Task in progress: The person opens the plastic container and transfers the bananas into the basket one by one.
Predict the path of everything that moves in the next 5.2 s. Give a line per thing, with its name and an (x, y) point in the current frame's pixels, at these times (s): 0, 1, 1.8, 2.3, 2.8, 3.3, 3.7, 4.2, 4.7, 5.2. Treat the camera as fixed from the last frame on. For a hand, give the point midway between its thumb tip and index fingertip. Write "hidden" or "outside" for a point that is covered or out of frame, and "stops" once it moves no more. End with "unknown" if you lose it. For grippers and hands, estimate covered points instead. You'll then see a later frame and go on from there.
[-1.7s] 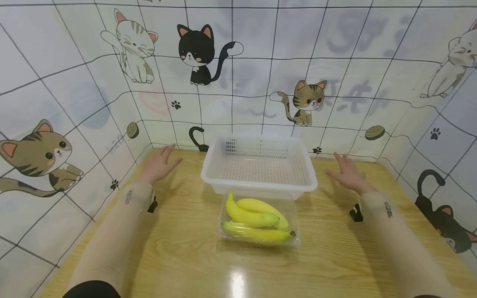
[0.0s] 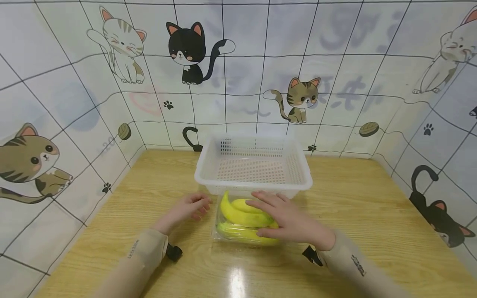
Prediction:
left hand: (214, 202) (220, 210) stops
right hand: (254, 218) (246, 229) unknown

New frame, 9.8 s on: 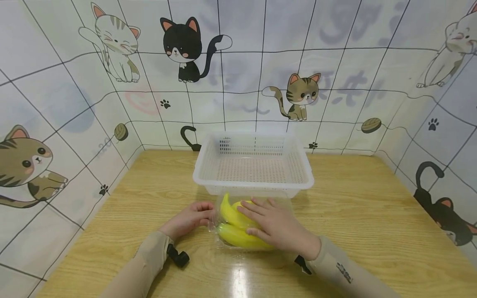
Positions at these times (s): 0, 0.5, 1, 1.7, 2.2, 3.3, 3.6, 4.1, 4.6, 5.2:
clear plastic clamshell container: (252, 221) (251, 222) (251, 222) (252, 223) (253, 223) (255, 224) (255, 225) (256, 226) (259, 228) (263, 232)
curved yellow banana with green tip: (237, 219) (237, 219) (237, 219) (237, 219) (237, 219) (237, 219) (243, 230) (241, 234) (242, 238) (239, 242)
left hand: (219, 214) (219, 217) (220, 217) (221, 223) (222, 226) (222, 225) (221, 225) (222, 226) (223, 226) (224, 222)
right hand: (244, 220) (244, 224) (246, 231) (249, 228) (257, 223) (270, 209) (271, 203) (279, 192) (291, 183) (307, 185)

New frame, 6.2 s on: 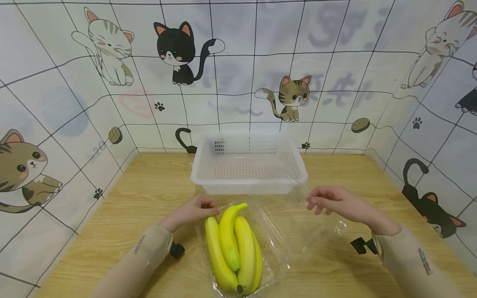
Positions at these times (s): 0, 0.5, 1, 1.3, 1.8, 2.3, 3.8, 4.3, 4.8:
clear plastic clamshell container: (268, 236) (271, 238) (272, 240) (269, 240) (262, 235) (260, 233) stops
curved yellow banana with green tip: (227, 234) (227, 235) (225, 234) (224, 228) (221, 218) (222, 214) stops
left hand: (221, 214) (204, 225) (205, 223) (205, 215) (205, 204) (206, 200) (204, 206) (203, 208) (204, 210)
right hand: (314, 201) (318, 208) (326, 227) (328, 237) (320, 239) (316, 239) (300, 218) (262, 212) (238, 211)

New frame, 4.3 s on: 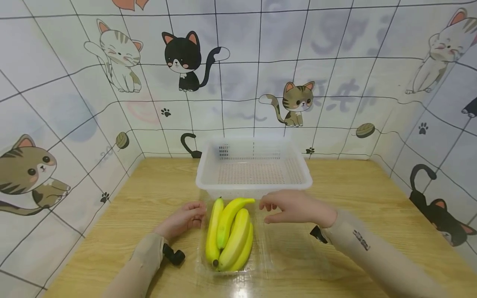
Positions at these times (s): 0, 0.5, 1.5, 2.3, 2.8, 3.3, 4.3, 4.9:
curved yellow banana with green tip: (226, 218) (226, 218) (225, 221) (226, 222) (226, 225) (225, 226) (222, 231) (222, 232)
right hand: (266, 217) (243, 215) (229, 218) (228, 224) (228, 228) stops

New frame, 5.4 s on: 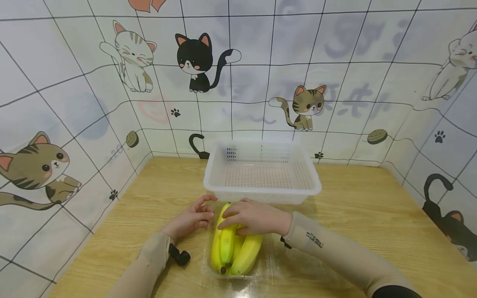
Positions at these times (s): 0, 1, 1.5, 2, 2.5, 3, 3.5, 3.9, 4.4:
curved yellow banana with green tip: (228, 234) (229, 231) (230, 228) (230, 225) (231, 222) (231, 219) (233, 213) (235, 206) (235, 203)
right hand: (231, 231) (233, 227) (233, 225) (233, 221) (234, 217) (235, 214) (236, 209) (238, 204) (238, 200)

